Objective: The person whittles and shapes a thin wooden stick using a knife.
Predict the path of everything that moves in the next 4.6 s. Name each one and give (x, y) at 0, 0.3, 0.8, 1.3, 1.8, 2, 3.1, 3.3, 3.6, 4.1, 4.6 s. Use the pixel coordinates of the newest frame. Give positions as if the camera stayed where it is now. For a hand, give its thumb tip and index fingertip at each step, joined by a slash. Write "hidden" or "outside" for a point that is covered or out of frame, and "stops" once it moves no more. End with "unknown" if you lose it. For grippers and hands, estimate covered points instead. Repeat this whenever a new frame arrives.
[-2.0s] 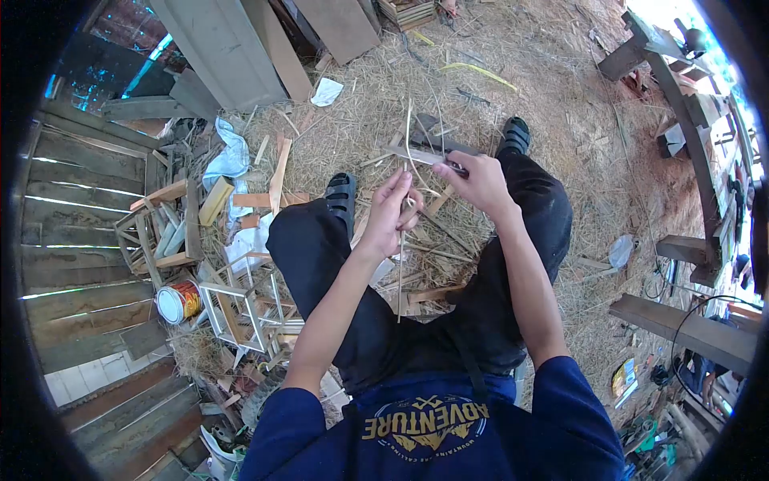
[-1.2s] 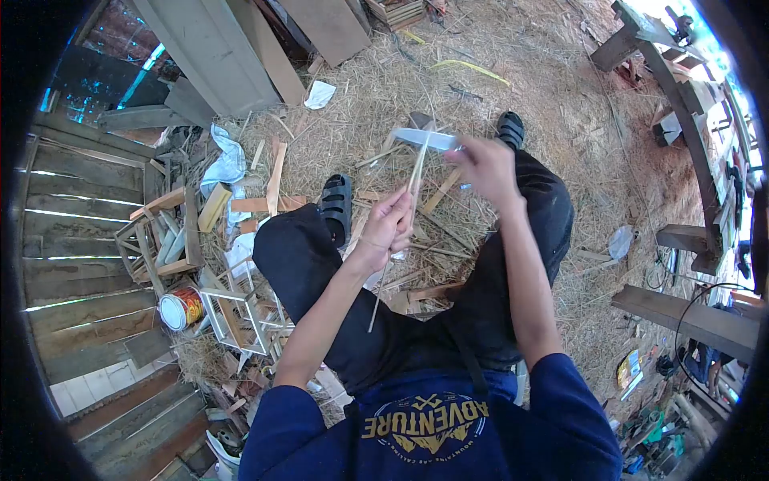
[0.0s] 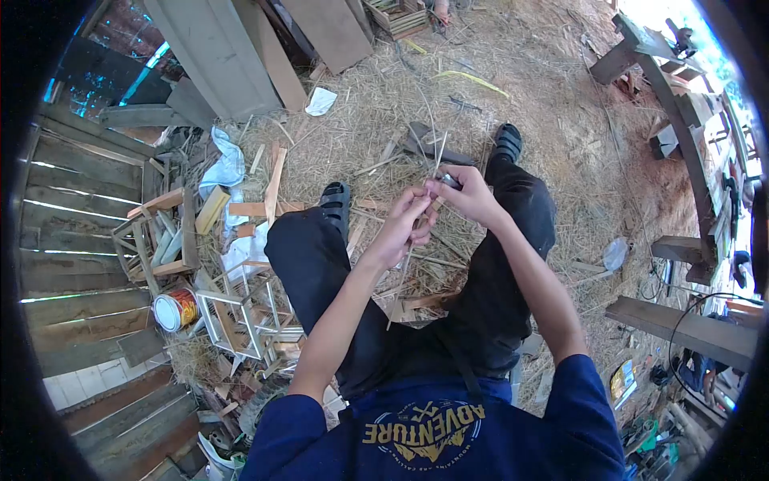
thin wooden stick: (416, 221) (422, 204) (424, 179) (440, 161) (447, 160) (444, 161) (428, 132) (429, 132) (429, 133) (426, 158) (387, 173)
knife with dark handle: (434, 166) (476, 130) (433, 156) (441, 155) (461, 141) (455, 141) (409, 189) (413, 189) (414, 189) (460, 153) (417, 172)
left hand: (426, 197)/(433, 200) (419, 206)/(430, 207) (413, 201)/(425, 196) (415, 208)/(429, 201) (418, 209)/(433, 205) (417, 208)/(432, 208) (402, 199)/(414, 189) (399, 202)/(411, 205) (399, 205)/(410, 208) (391, 221)/(403, 207) (385, 193)/(398, 187)
right hand: (429, 187)/(433, 188) (461, 144)/(461, 158) (426, 178)/(426, 181) (431, 174)/(433, 180) (446, 157)/(446, 169) (442, 159)/(444, 172) (414, 204)/(426, 188) (416, 204)/(432, 187) (417, 204)/(434, 186) (463, 165)/(476, 157) (421, 186)/(435, 170)

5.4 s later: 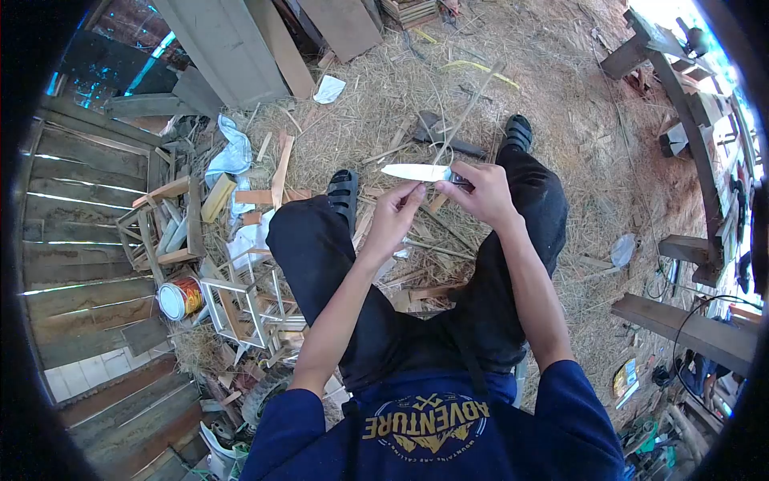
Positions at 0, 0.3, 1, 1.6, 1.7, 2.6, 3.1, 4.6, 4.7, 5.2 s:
thin wooden stick: (433, 166) (435, 168) (402, 194) (403, 212) (409, 222) (401, 233) (404, 234) (408, 224) (407, 223) (393, 225)
knife with dark handle: (435, 173) (435, 173) (466, 145) (423, 178) (427, 174) (429, 183) (447, 147) (441, 137) (431, 152) (450, 146)
left hand: (423, 189)/(428, 182) (425, 192)/(430, 183) (399, 192)/(416, 194) (409, 184)/(419, 189) (419, 187)/(429, 194) (412, 200)/(428, 200) (416, 199)/(433, 203) (424, 193)/(433, 204) (417, 192)/(428, 202) (407, 195)/(414, 207)
right hand: (436, 188)/(453, 175) (438, 187)/(457, 174) (468, 158)/(487, 155) (428, 191)/(445, 178) (429, 190)/(447, 178) (436, 193)/(450, 185) (451, 161)/(449, 174) (448, 151)/(460, 148) (437, 170)/(447, 166) (458, 162)/(466, 163)

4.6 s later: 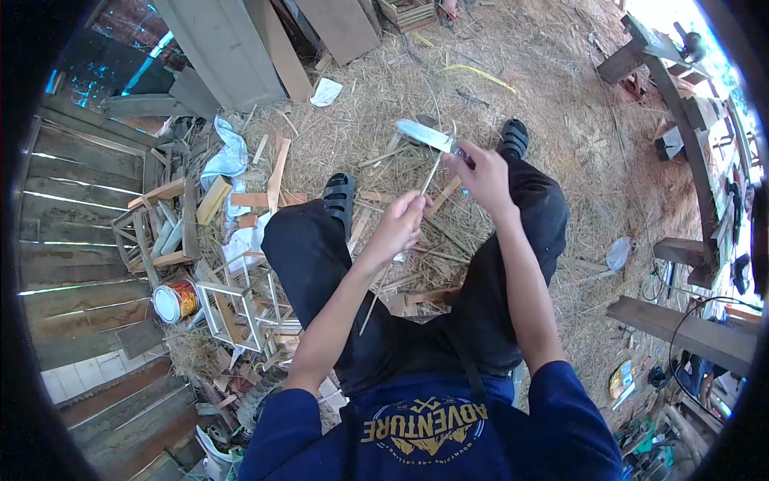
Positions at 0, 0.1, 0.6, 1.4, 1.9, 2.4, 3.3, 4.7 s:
thin wooden stick: (406, 228) (405, 228) (391, 230) (395, 221) (399, 233) (416, 250) (414, 224) (417, 226)
knife with dark handle: (440, 142) (429, 157) (448, 151) (451, 143) (454, 161) (450, 154) (470, 150) (487, 140)
left hand: (422, 198)/(432, 209) (416, 197)/(426, 207) (405, 200)/(412, 212) (407, 195)/(414, 209) (417, 206)/(417, 220) (420, 205)/(425, 220) (426, 201)/(431, 211) (429, 206)/(434, 221)
right hand: (447, 156)/(458, 154) (436, 175)/(445, 171) (456, 167)/(464, 168) (457, 159)/(470, 150) (444, 184)/(457, 197) (462, 168)/(465, 157) (460, 145)/(453, 148) (474, 147)/(474, 158)

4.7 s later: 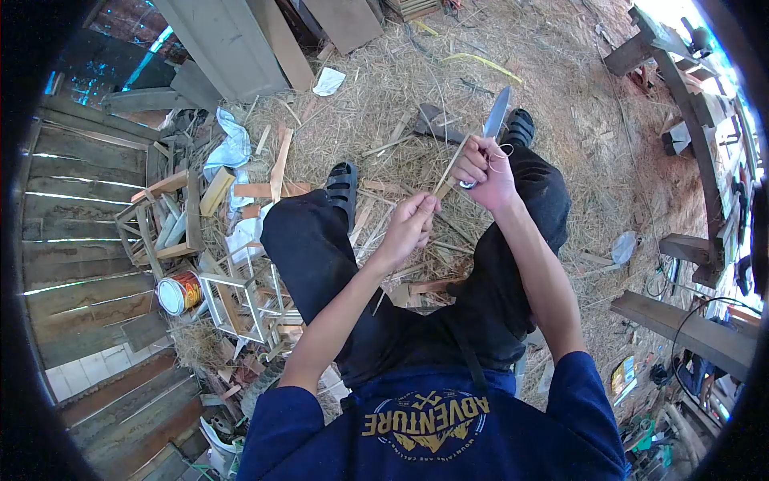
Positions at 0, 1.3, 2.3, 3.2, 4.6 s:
thin wooden stick: (419, 216) (414, 200) (464, 149) (464, 152) (412, 110)
knife with dark handle: (491, 130) (453, 139) (500, 126) (489, 136) (433, 158)
left hand: (431, 196)/(436, 212) (426, 183)/(435, 186) (429, 188)/(433, 190) (437, 199)/(444, 192) (413, 178)/(419, 176)
right hand: (478, 136)/(478, 147) (430, 161)/(427, 166) (475, 133)/(464, 138) (468, 138)/(459, 151) (437, 161)/(442, 172)

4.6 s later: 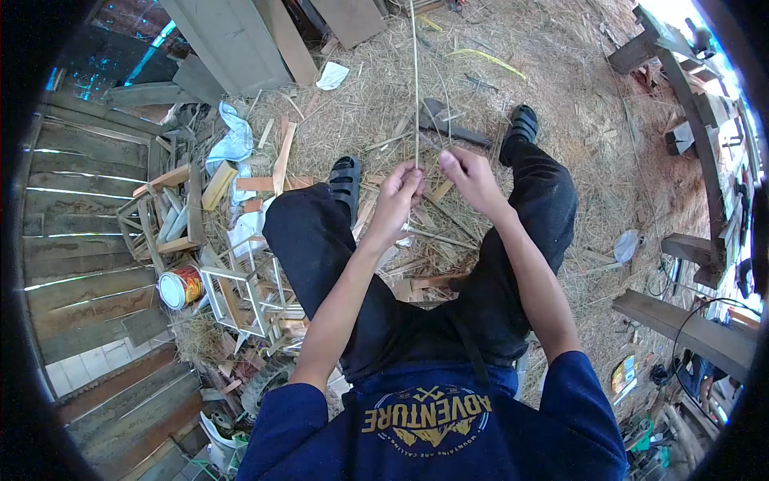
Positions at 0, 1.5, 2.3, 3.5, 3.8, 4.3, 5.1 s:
thin wooden stick: (417, 102) (452, 111) (466, 159) (453, 99) (447, 97) (427, 119) (400, 111)
knife with dark handle: (437, 150) (423, 179) (509, 107) (417, 183) (422, 178) (459, 142) (441, 145)
left hand: (417, 171)/(424, 169) (418, 186)/(421, 168) (431, 217)/(435, 217) (417, 191)/(422, 181) (414, 183)/(420, 178) (416, 192)/(420, 197) (415, 170)/(418, 172)
right hand: (442, 153)/(446, 165) (434, 190)/(444, 172) (508, 127)/(512, 133) (429, 194)/(437, 176) (432, 188)/(442, 171) (465, 155)/(478, 148) (449, 160)/(461, 147)

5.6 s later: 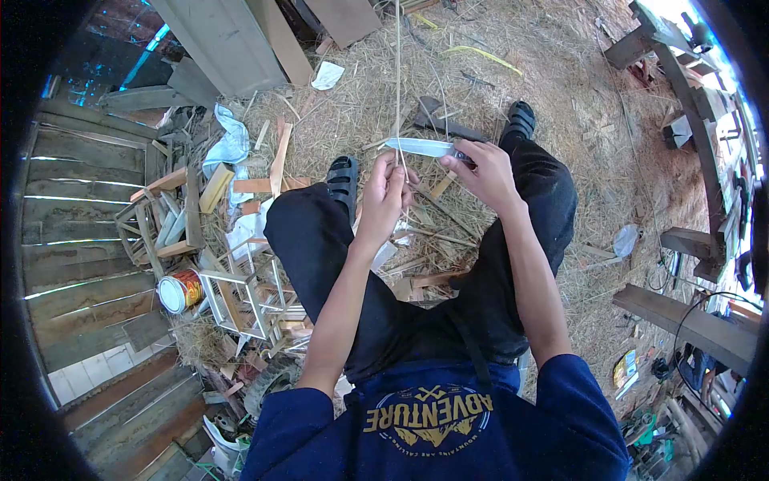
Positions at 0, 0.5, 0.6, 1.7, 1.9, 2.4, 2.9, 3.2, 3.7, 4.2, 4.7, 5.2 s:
thin wooden stick: (398, 111) (415, 119) (419, 122) (422, 139) (413, 149) (398, 152) (398, 151) (416, 164) (421, 173) (404, 184) (409, 172) (433, 213)
knife with dark handle: (435, 149) (425, 161) (421, 165) (447, 143) (464, 129) (442, 143) (423, 154) (417, 159) (436, 155) (470, 118) (421, 152) (512, 103)
left hand: (402, 168)/(404, 153) (402, 166)/(412, 167) (408, 169)/(416, 174) (411, 185)/(420, 170) (401, 190)/(409, 172) (396, 173)/(402, 154) (394, 164)/(403, 152) (412, 175)/(422, 176) (416, 185)/(425, 166) (405, 189)/(416, 175) (410, 169)/(421, 160) (433, 224)/(446, 208)
right hand: (442, 162)/(457, 153) (436, 176)/(449, 165) (433, 178)/(445, 165) (453, 156)/(464, 152) (470, 142)/(481, 137) (447, 158)/(462, 147) (431, 167)/(446, 157) (424, 175)/(440, 161) (446, 164)/(461, 149) (474, 132)/(486, 130) (429, 166)/(445, 153) (518, 114)/(526, 128)

